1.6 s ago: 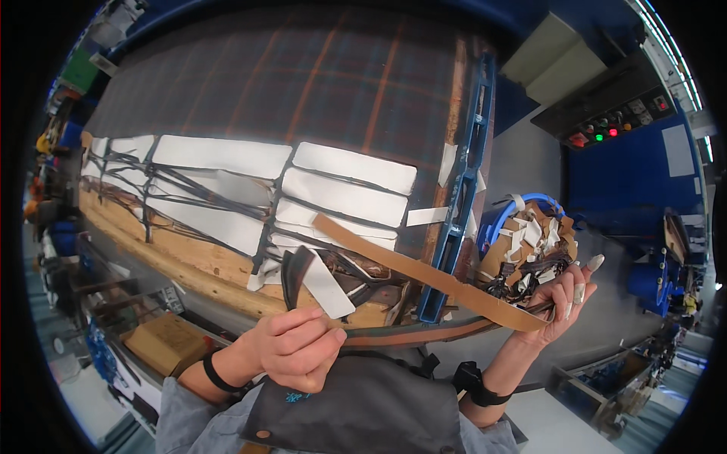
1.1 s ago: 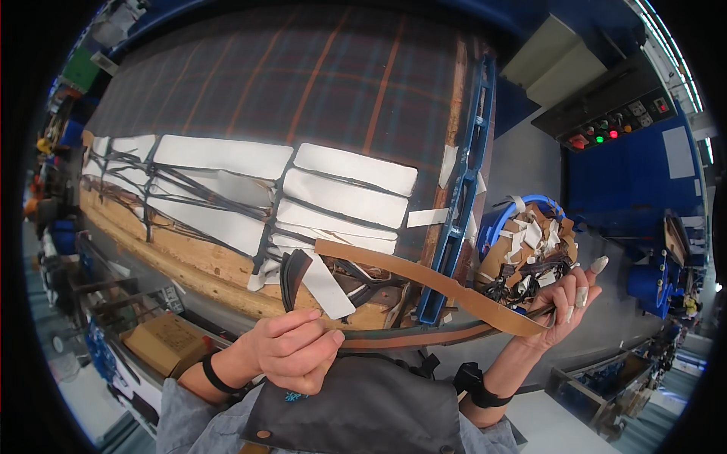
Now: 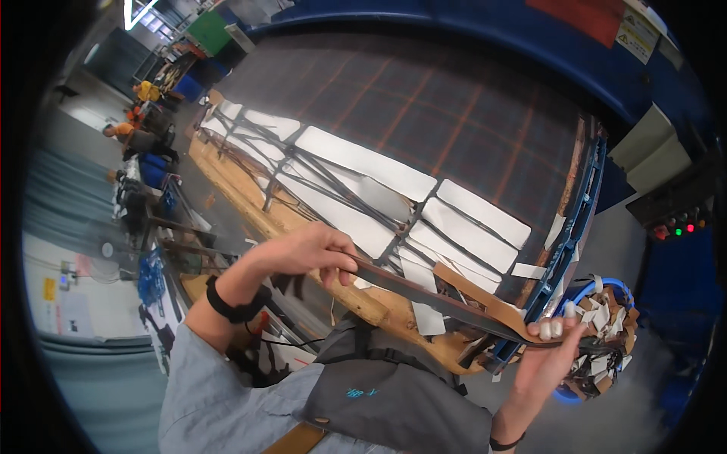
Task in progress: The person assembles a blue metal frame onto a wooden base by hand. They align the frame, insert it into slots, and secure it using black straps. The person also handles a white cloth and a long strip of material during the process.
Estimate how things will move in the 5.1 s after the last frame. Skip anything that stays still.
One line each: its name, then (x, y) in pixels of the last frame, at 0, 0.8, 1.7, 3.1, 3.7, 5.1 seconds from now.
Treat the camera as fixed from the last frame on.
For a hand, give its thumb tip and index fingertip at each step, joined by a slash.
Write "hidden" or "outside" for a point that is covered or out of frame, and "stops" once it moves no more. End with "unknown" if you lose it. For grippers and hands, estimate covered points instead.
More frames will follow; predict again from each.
long plaid fabric strip bundle: (432, 300) (342, 227) (340, 231) (306, 214) (297, 232) (324, 216)
brown paper strip: (488, 300) (419, 264) (427, 259) hidden hidden hidden
left hand: (354, 265)/(352, 270) (298, 195)/(290, 203) (285, 173)/(276, 177) (245, 210)/(249, 201) (251, 188)/(252, 190) (256, 148)/(257, 150)
right hand: (587, 323)/(571, 311) (479, 266)/(461, 267) (444, 280)/(449, 258) (298, 238)/(322, 188) (358, 307)/(377, 275) (436, 337)/(446, 303)

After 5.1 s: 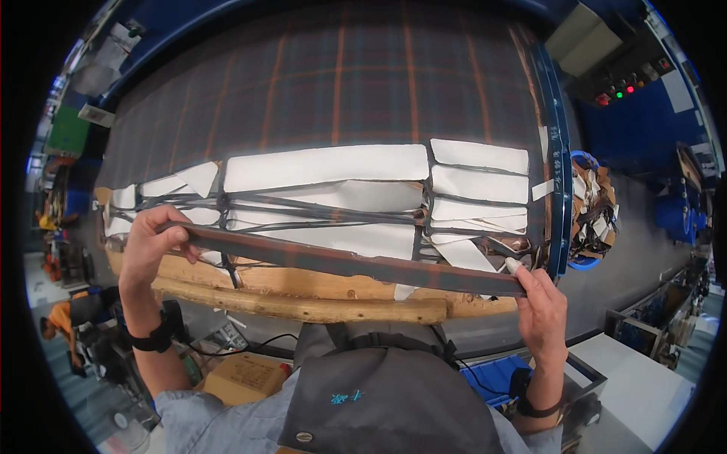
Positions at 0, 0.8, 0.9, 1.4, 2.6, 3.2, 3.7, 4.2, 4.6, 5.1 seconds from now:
long plaid fabric strip bundle: (341, 263) (327, 267) (326, 267) (359, 260) (335, 256) (321, 236) (320, 227) (353, 230) (353, 238) (353, 238)
left hand: (185, 231)/(187, 231) (173, 230)/(175, 230) (170, 230)/(174, 230) (148, 233)/(155, 220) (174, 221)/(172, 228) (187, 220)/(186, 226) (186, 220)/(181, 229) (300, 227)/(298, 201) (439, 253)/(458, 217) (528, 208)/(532, 189)
right hand: (515, 297)/(515, 264) (515, 293)/(517, 263) (511, 294)/(515, 265) (535, 281)/(550, 279) (561, 278)/(573, 284) (460, 267)/(467, 258) (435, 229)/(446, 221) (436, 250)/(454, 224) (551, 242)/(561, 232) (554, 183)/(559, 169)

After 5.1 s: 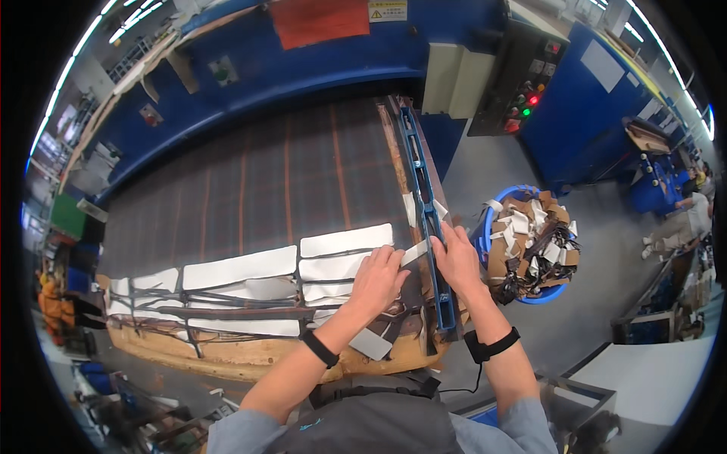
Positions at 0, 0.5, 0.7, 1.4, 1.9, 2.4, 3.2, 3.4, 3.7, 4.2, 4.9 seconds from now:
long blue metal frame: (427, 210) (437, 209) (476, 204) (436, 205) (399, 192) (396, 190) stops
small white fabric scrap: (415, 252) (424, 247) (459, 235) hidden hidden hidden hidden hidden hidden hidden hidden
left hand: (405, 273)/(403, 255) (410, 256)/(408, 252) (445, 250)/(443, 244) (419, 315)/(408, 273) (415, 315)/(401, 275) (416, 316)/(400, 265) (413, 319)/(399, 268) (412, 320)/(400, 269) (412, 322)/(399, 271) (407, 326)/(397, 276) unknown
right hand: (436, 240)/(442, 224) (445, 224)/(440, 214) (482, 229)/(473, 222) (445, 213)/(438, 203) (406, 198)/(405, 192) (404, 204)/(405, 194) (403, 223)/(409, 208) (403, 219)/(408, 202) (402, 221)/(408, 203) (399, 221)/(402, 204) (398, 222)/(402, 204)

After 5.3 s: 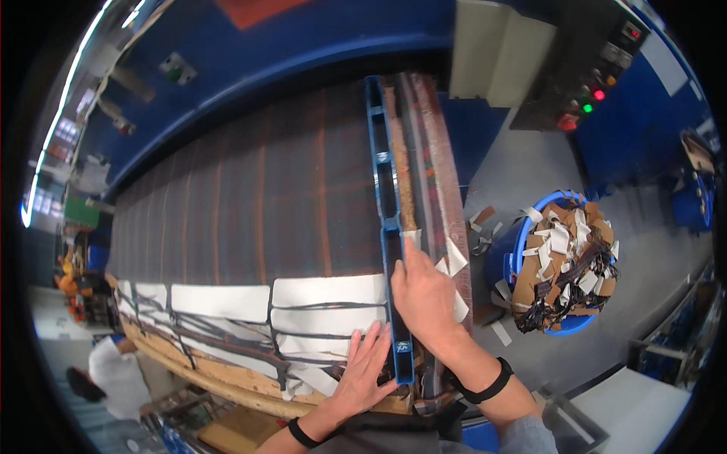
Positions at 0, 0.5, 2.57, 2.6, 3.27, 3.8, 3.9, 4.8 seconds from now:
left hand: (396, 382)/(388, 333) (408, 382)/(395, 336) (391, 384)/(388, 366) (391, 384)/(389, 367) (391, 386)/(388, 368) (399, 387)/(389, 359) (403, 385)/(389, 351) (408, 384)/(396, 338)
right hand: (399, 267)/(407, 241) (417, 297)/(426, 268) (437, 320)/(440, 300) (435, 322)/(440, 301) (420, 329)/(427, 301) stops

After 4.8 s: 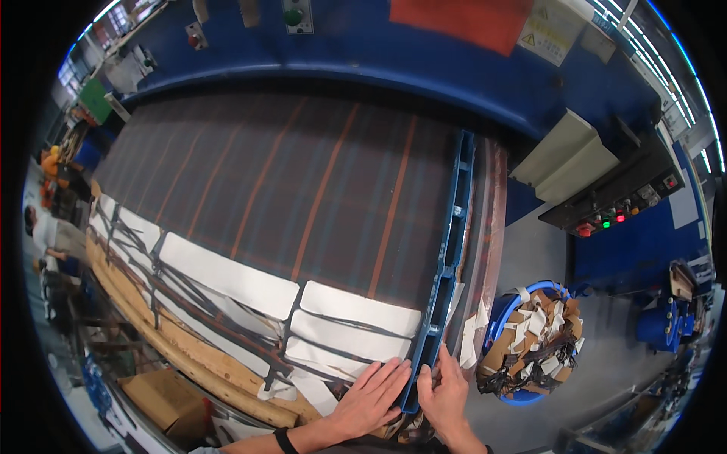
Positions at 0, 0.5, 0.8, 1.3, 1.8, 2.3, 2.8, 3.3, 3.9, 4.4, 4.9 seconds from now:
left hand: (398, 412)/(407, 369) (399, 412)/(408, 370) (397, 412)/(408, 371) (396, 414)/(407, 374) (396, 414)/(407, 374) (398, 410)/(407, 369) (388, 410)/(397, 378) (383, 406)/(393, 378) (389, 399)/(401, 365) (389, 399)/(399, 363) (383, 407)/(396, 364)
right hand: (425, 369)/(441, 343) (455, 269)/(466, 249) (456, 257)/(464, 233) (456, 259)/(463, 235) (456, 258)/(464, 236) (461, 301)/(470, 279) (447, 385)/(449, 369) (453, 376)/(449, 365) (452, 379)/(449, 368) (432, 384)/(439, 368) (410, 387)/(425, 369)

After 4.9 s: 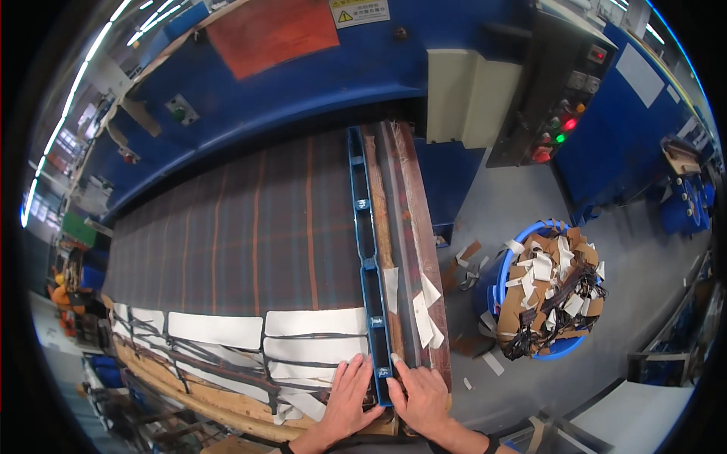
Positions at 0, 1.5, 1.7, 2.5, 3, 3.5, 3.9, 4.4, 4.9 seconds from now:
long blue metal frame: (369, 267) (375, 265) (375, 265) (369, 264) (369, 264) (369, 264) (372, 263) (374, 261) (391, 258)
right hand: (389, 381)/(397, 360) (405, 385)/(410, 361) (408, 380)/(410, 357) (403, 374)/(404, 358) (400, 377)/(399, 363) (401, 372)/(406, 352) (398, 373)/(406, 347) (400, 372)/(405, 346) (410, 367)/(417, 341)

